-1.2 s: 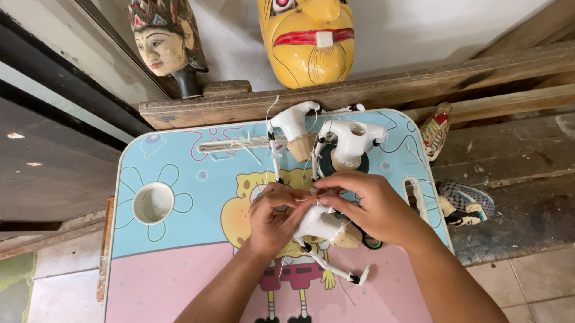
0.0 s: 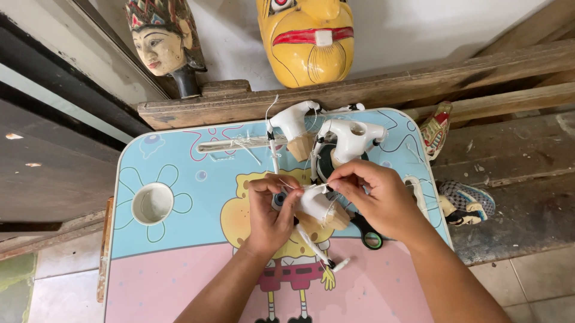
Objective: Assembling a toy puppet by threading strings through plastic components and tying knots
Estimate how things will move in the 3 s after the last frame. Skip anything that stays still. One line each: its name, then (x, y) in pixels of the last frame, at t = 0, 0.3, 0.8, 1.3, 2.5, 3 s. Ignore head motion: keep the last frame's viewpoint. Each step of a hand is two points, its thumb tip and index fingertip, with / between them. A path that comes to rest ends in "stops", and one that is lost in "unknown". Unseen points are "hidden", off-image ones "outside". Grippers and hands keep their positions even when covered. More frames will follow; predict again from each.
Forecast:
left hand: (301, 189)/(281, 194) (300, 189)/(281, 187) (298, 186)/(299, 166) (304, 187)/(296, 190) stops
right hand: (336, 183)/(328, 180) (339, 182)/(330, 176) (323, 186)/(318, 181) (330, 182)/(324, 178) (332, 174)/(330, 174) (335, 172)/(329, 171)

